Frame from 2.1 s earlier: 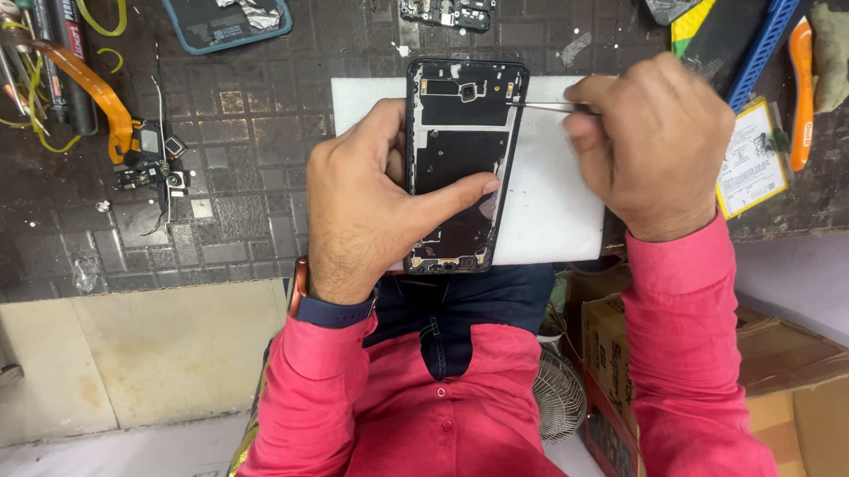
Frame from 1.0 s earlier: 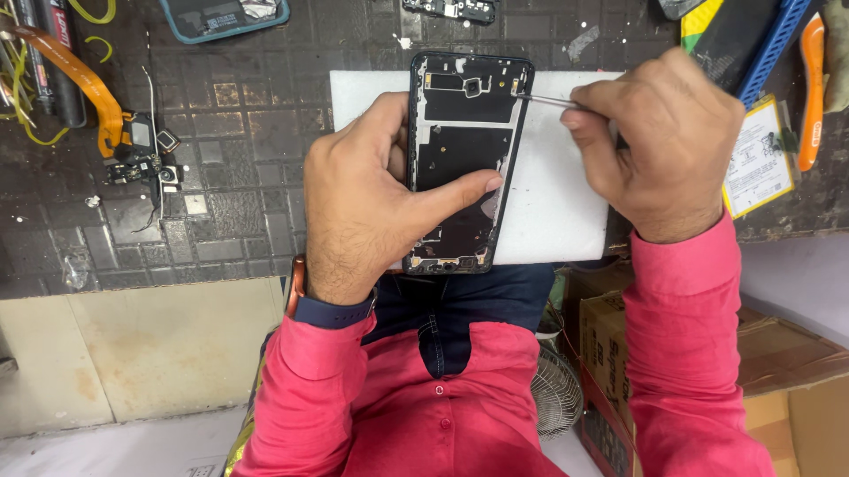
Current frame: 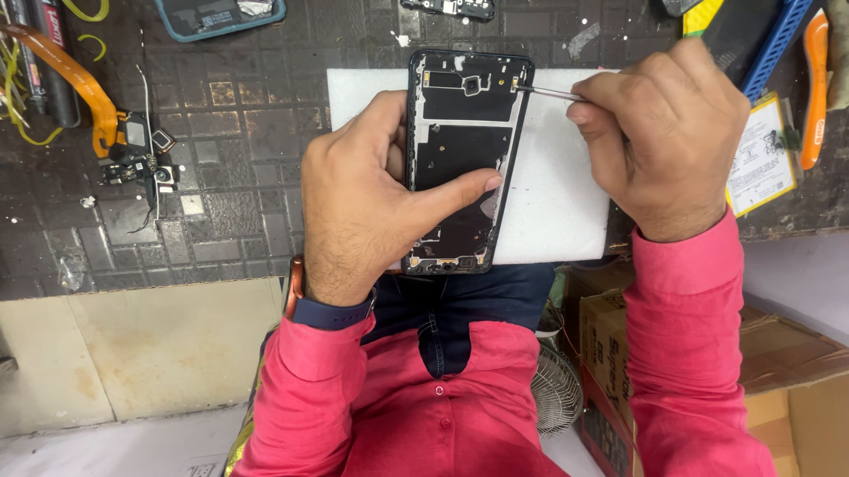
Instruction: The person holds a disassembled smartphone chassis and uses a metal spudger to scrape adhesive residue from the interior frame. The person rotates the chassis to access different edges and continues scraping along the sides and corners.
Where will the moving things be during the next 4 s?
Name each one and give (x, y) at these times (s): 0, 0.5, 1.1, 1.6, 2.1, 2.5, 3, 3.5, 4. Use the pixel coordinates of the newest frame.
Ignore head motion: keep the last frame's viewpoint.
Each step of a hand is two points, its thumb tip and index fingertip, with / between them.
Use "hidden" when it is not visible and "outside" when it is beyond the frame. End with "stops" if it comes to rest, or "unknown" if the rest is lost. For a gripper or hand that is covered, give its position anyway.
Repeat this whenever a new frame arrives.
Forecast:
black disassembled smartphone chassis: (463, 162) (463, 161) (462, 163) (464, 163) (465, 163) (466, 163) (466, 163) (468, 164) (479, 197)
thin metal tweezers (spudger): (577, 97) (575, 95) (565, 99) (584, 109) (585, 108) (589, 82) (613, 78) (633, 77) hidden
left hand: (488, 170)/(420, 136) (489, 170)/(421, 133) (488, 171)/(427, 126) (491, 172)/(427, 128) (491, 173)/(427, 129) (492, 172)/(421, 136) (487, 164)/(434, 117) (472, 123)/(452, 95) (543, 198)/(550, 149)
right hand: (584, 108)/(595, 100) (578, 96)/(597, 100) (575, 103)/(579, 92) (564, 112)/(586, 96) (576, 116)/(591, 99) (595, 89)/(611, 86) (626, 85)/(634, 91) (643, 79)/(643, 85) (746, 55)/(728, 54)

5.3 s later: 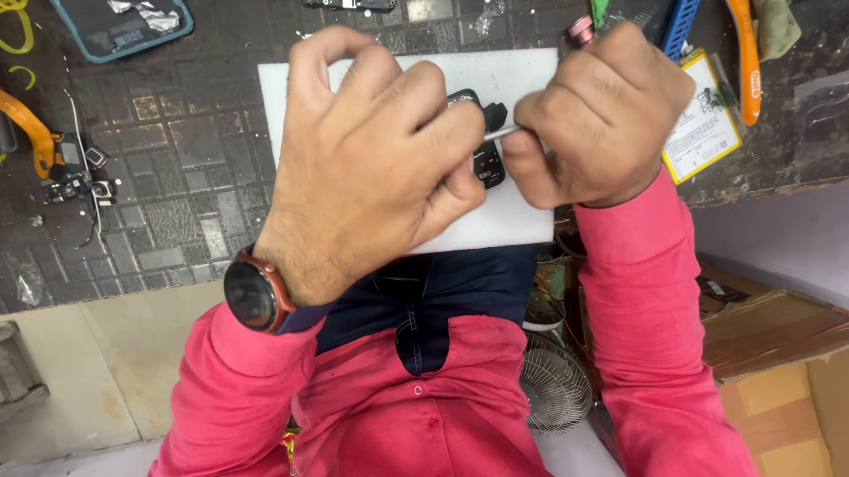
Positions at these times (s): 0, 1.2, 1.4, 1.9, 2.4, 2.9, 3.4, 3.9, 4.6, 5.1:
thin metal tweezers (spudger): (507, 131) (496, 163) (495, 179) (491, 193) (550, 167) (534, 183) (549, 180) (602, 224) (447, 269) (472, 258)
blue utility knife: (682, 23) (682, 23) (682, 23) (682, 23) (682, 23) (682, 23) (682, 23) (682, 23) (665, 64) (714, 39)
left hand: (455, 160)/(442, 140) (453, 203)/(445, 195) (472, 213)/(464, 203) (446, 240)/(435, 235) (468, 256)/(439, 218) (502, 221)/(488, 203) (439, 253)/(427, 244) (429, 288)/(398, 236) (444, 288)/(491, 292) (464, 280)/(519, 289)
right hand: (498, 123)/(532, 115) (501, 140)/(527, 131) (487, 186)/(518, 154) (487, 198)/(510, 158) (530, 167)/(551, 126) (529, 166)/(547, 123) (519, 163)/(539, 117) (550, 221)/(541, 177) (715, 72)/(698, 49) (714, 53)/(719, 34)

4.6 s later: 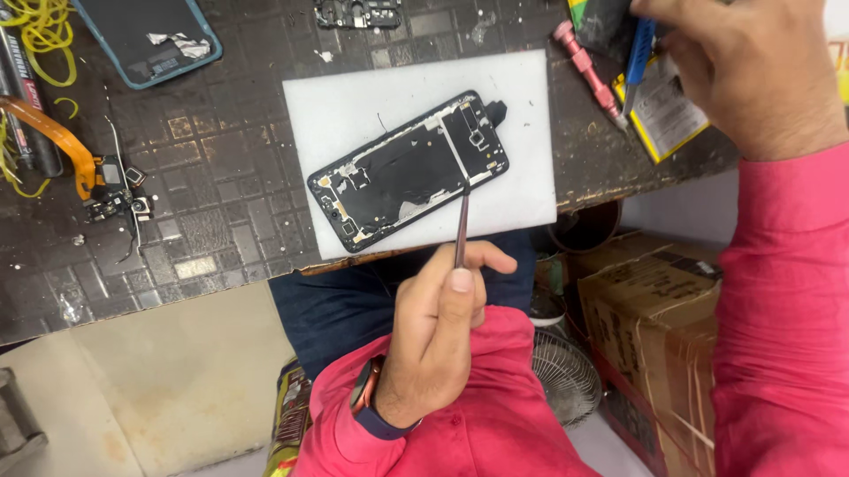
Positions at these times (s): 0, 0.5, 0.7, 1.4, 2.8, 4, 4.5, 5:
thin metal tweezers (spudger): (460, 249) (483, 236) (481, 235) (477, 248) (472, 278) (488, 290) (489, 313) (514, 294)
blue utility knife: (642, 46) (685, 18) outside (662, 182) (532, 242) (661, 9) stops
left hand: (460, 265)/(502, 269) (479, 255)/(529, 262) (474, 253)/(529, 259) (484, 277)/(524, 254) (464, 313)/(501, 361) (478, 301)/(471, 360) (482, 330)/(472, 389) (502, 313)/(522, 316)
right hand: (687, 51)/(670, 30) (685, 32)/(688, 15) (718, 37)/(725, 13) (673, 205)/(642, 146) (521, 247)/(505, 270) (497, 233)/(493, 224) (716, 44)/(699, 54) (512, 288)/(517, 269)

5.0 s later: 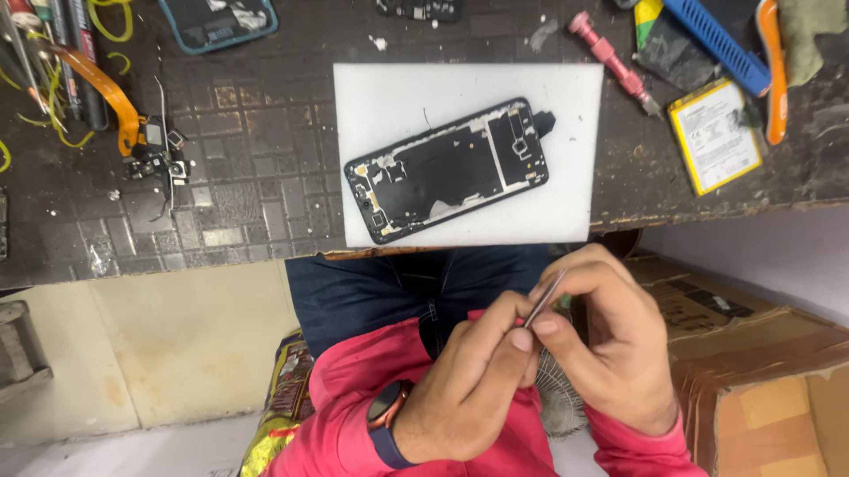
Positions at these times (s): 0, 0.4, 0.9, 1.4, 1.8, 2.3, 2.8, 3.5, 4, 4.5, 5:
black disassembled smartphone chassis: (446, 170) (446, 170) (453, 163) (453, 137) (444, 140) (448, 152) (443, 196) (483, 188) (405, 164) (391, 158) (391, 165)
thin metal tweezers (spudger): (535, 313) (647, 262) (582, 192) (576, 188) (578, 196) (661, 204) (641, 117) (635, 49) (556, 90) (616, 119) (591, 82)
left hand: (521, 330)/(539, 336) (505, 267)/(478, 219) (491, 208)/(463, 118) (481, 105)/(439, 84) (456, 94)/(428, 79) (460, 113)/(441, 96) (470, 159)/(456, 149) (399, 120)/(447, 108) (466, 200)/(425, 73) (448, 164)/(403, 80) (448, 165)/(398, 92)
right hand: (534, 307)/(541, 288) (667, 227)/(653, 243) (605, 166)/(603, 156) (605, 171)/(603, 152) (593, 193)/(623, 176) (659, 231)/(650, 228) (585, 163)/(582, 135) (616, 101)/(592, 73) (546, 131)/(504, 129) (571, 153)/(584, 122) (559, 110)/(557, 85)

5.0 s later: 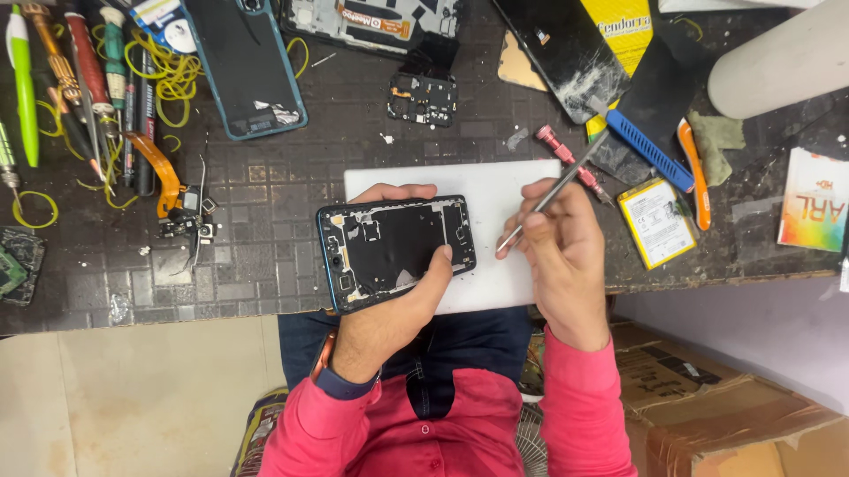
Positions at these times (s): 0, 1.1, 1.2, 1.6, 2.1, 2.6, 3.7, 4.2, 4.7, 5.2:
black disassembled smartphone chassis: (397, 252) (403, 238) (408, 243) (431, 235) (487, 212) (523, 202) (523, 195) (525, 194) (527, 187) (523, 193)
thin metal tweezers (spudger): (553, 191) hidden hidden (528, 222) (591, 213) (610, 196) stops
left hand: (444, 252)/(405, 196) (453, 260)/(426, 205) (458, 273)/(427, 211) (476, 303)/(443, 220) (481, 298)/(456, 200) (464, 260)/(450, 195) outside outside outside unknown
right hand: (530, 211)/(528, 191) (445, 279)/(470, 211) (444, 281)/(469, 209) (454, 274)/(492, 212) (489, 265)/(540, 229) (535, 237)/(566, 224) (534, 238)/(564, 221) (537, 231)/(564, 214) (540, 224)/(569, 208) (536, 227)/(562, 215)

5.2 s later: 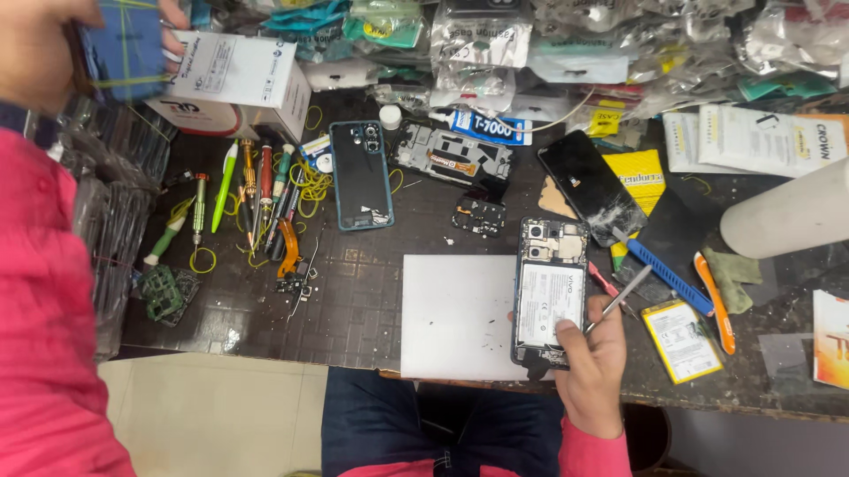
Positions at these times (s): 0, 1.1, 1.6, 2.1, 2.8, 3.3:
rubber-banded bundle of phones and case: (122, 45) hidden hidden hidden (710, 6) (300, 85)

